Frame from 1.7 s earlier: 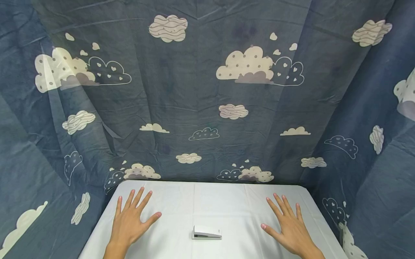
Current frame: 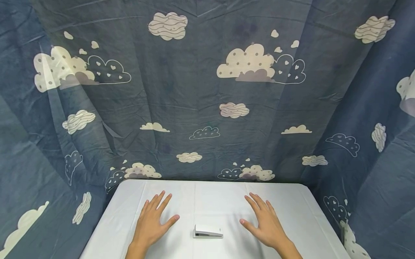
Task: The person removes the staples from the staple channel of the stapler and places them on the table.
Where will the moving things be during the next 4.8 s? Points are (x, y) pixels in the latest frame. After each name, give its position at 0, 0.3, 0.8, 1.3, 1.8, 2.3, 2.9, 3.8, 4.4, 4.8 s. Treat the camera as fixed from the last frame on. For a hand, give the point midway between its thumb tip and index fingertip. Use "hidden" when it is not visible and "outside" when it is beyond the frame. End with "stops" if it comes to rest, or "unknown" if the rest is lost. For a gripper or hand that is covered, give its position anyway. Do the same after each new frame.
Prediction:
white stapler: (208, 231) (208, 231) (208, 231) (208, 231) (208, 231) (202, 228) (200, 227) (205, 231) (211, 232) (213, 232)
left hand: (181, 204) (189, 209) (197, 219) (203, 225) (205, 227) stops
right hand: (247, 206) (239, 208) (224, 212) (213, 219) (207, 224) (204, 226) (202, 223) (212, 219) (222, 217) (229, 218)

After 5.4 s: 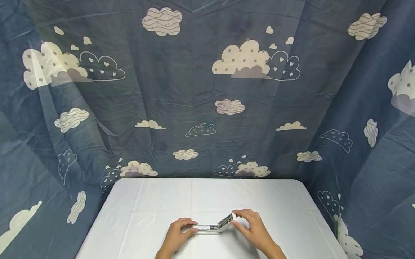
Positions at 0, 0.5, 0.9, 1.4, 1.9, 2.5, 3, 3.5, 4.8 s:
right hand: (237, 215) (245, 219) (246, 221) (247, 220) (243, 215) (225, 216) (215, 222) (214, 226) (211, 225)

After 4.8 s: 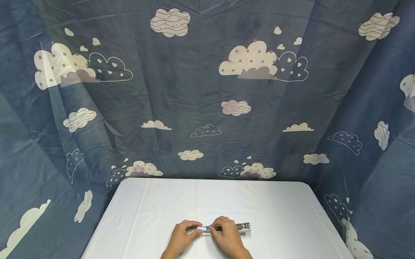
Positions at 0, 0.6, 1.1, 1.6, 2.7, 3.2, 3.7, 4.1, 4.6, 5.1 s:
silver strip of staples: (209, 228) (209, 228) (211, 227) (216, 224) (234, 218) (246, 219) (260, 218) (263, 223) (262, 226) (261, 227)
right hand: (216, 227) (217, 226) (219, 225) (223, 223) (243, 218) (255, 218) (268, 219) (271, 223) stops

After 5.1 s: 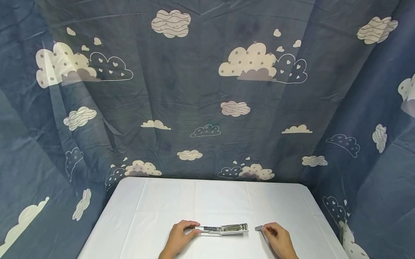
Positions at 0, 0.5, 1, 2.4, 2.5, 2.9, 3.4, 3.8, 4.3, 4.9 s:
white stapler: (220, 229) (220, 229) (220, 229) (220, 229) (220, 229) (219, 229) (216, 230) (218, 229) (216, 230) (235, 228)
right hand: (268, 227) (270, 228) (270, 230) (259, 212) (256, 211) (242, 211) (225, 218) (218, 224) (214, 230) (212, 229)

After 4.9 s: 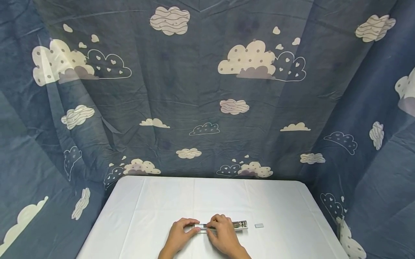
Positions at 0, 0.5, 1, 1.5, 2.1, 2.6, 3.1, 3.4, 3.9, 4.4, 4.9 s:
white stapler: (235, 226) (233, 226) (232, 226) (231, 227) (231, 226) (217, 227) stops
silver strip of staples: (201, 226) (201, 226) (199, 226) (198, 226) (199, 226) (206, 221) (217, 216) (230, 214) (250, 212) (260, 213) (266, 217)
right hand: (212, 227) (210, 227) (207, 224) (207, 225) (207, 224) (214, 221) (225, 217) (238, 213) (258, 212) (268, 214) (274, 217)

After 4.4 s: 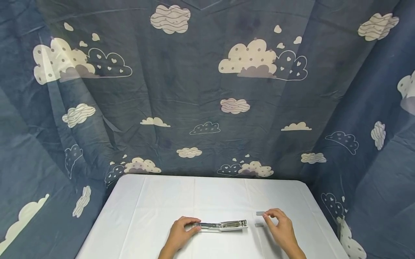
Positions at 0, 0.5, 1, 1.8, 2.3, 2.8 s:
silver strip of staples: (260, 213) (266, 217) (269, 221) stops
right hand: (268, 213) (274, 216) (278, 220) (279, 221) stops

